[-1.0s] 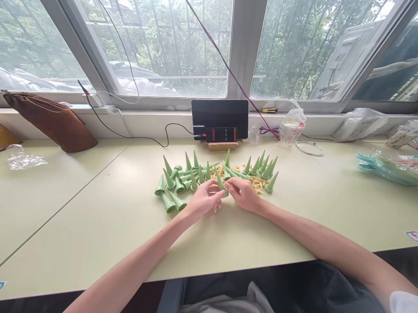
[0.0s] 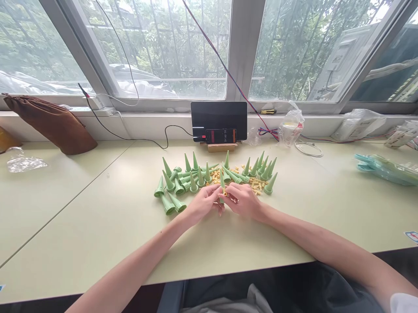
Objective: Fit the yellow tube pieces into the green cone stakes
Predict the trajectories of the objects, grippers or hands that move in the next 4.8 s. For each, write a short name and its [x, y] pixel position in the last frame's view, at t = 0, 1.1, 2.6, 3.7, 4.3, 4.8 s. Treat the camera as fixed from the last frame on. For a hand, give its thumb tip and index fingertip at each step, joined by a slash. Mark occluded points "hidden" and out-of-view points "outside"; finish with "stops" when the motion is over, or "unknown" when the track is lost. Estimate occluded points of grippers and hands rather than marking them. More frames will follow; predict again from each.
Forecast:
left hand: [227, 187]/[228, 199] [227, 191]/[226, 189] [228, 194]/[226, 198] [226, 191]/[229, 186] [225, 192]/[229, 187] [228, 193]/[230, 195]
right hand: [222, 195]/[230, 201] [227, 185]/[235, 195] [227, 186]/[235, 196] [226, 185]/[234, 193] [226, 183]/[232, 195] [226, 190]/[236, 198]

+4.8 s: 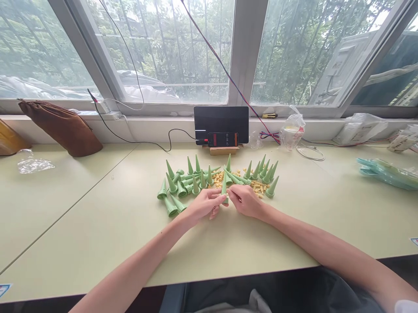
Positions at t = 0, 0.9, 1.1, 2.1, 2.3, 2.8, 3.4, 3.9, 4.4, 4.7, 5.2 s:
left hand: [230, 195]/[232, 198] [230, 193]/[227, 202] [230, 192]/[226, 202] [229, 192]/[233, 198] [229, 191]/[232, 199] [227, 188]/[230, 203] stops
right hand: [228, 193]/[238, 201] [224, 195]/[235, 202] [223, 197]/[234, 203] [227, 198]/[235, 203] [226, 198]/[235, 203] [224, 199]/[232, 205] stops

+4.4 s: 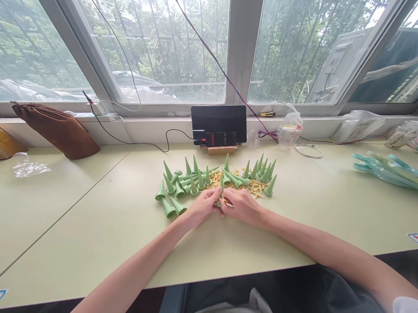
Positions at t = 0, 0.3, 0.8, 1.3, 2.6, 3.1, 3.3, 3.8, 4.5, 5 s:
green cone stake: [221, 190] [222, 191] [221, 189] [220, 184] [223, 185] [221, 185] [221, 186] [221, 185] [217, 194] [216, 202]
small yellow tube piece: [223, 199] [224, 200] [223, 197] [225, 187] [224, 193] [225, 192] [225, 188] [226, 188] [224, 196] [223, 201]
left hand: [224, 188]/[228, 203] [225, 188]/[230, 202] [224, 187]/[230, 198] [228, 193]/[229, 188] [224, 187]/[230, 194] [225, 186]/[226, 191] [225, 188]/[224, 189] [225, 189]/[224, 190] [221, 192]/[217, 189] [218, 192]/[215, 195]
right hand: [223, 200]/[228, 205] [224, 200]/[229, 206] [224, 197]/[228, 204] [226, 186]/[227, 190] [221, 197]/[225, 194] [224, 192]/[226, 193] [227, 189]/[230, 196] [227, 188]/[230, 195] [233, 178]/[236, 186] [232, 180]/[235, 188]

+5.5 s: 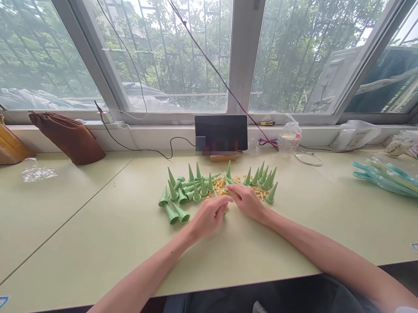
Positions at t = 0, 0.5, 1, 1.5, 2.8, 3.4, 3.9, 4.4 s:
left hand: [225, 201]/[232, 203] [235, 225]/[235, 231] [234, 224]/[231, 233] [234, 225]/[230, 234] [227, 204]/[227, 206] [225, 198]/[226, 202] stops
right hand: [232, 191]/[226, 190] [232, 194]/[223, 189] [230, 198]/[219, 195] [228, 200]/[221, 201] [232, 194]/[229, 197] [231, 195]/[228, 197] [228, 198]/[224, 197] [228, 198]/[222, 196]

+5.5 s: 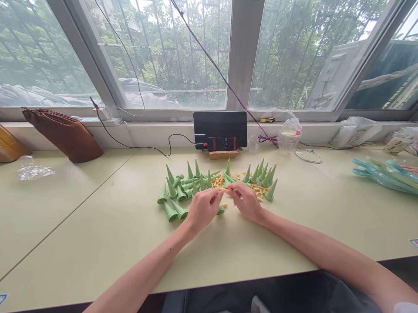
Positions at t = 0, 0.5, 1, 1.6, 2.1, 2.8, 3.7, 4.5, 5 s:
green cone stake: [220, 210] [220, 210] [222, 211] [219, 203] [217, 199] [217, 199] [217, 198] [219, 199] [220, 195]
left hand: [222, 192]/[215, 206] [223, 197]/[222, 203] [223, 198]/[220, 210] [221, 196]/[224, 194] [216, 190]/[219, 190] [216, 190]/[218, 186] [217, 188]/[216, 182] [226, 205]/[225, 184] [225, 202]/[224, 184]

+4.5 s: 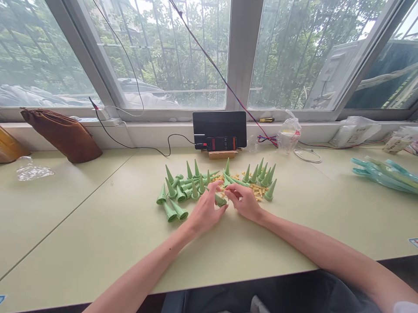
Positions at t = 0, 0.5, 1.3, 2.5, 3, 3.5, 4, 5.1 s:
right hand: [227, 192]/[225, 194] [227, 190]/[226, 193] [228, 190]/[227, 194] [227, 190]/[235, 203] [226, 192]/[237, 203] [226, 191]/[228, 201] [226, 192]/[235, 206] [223, 194]/[227, 200]

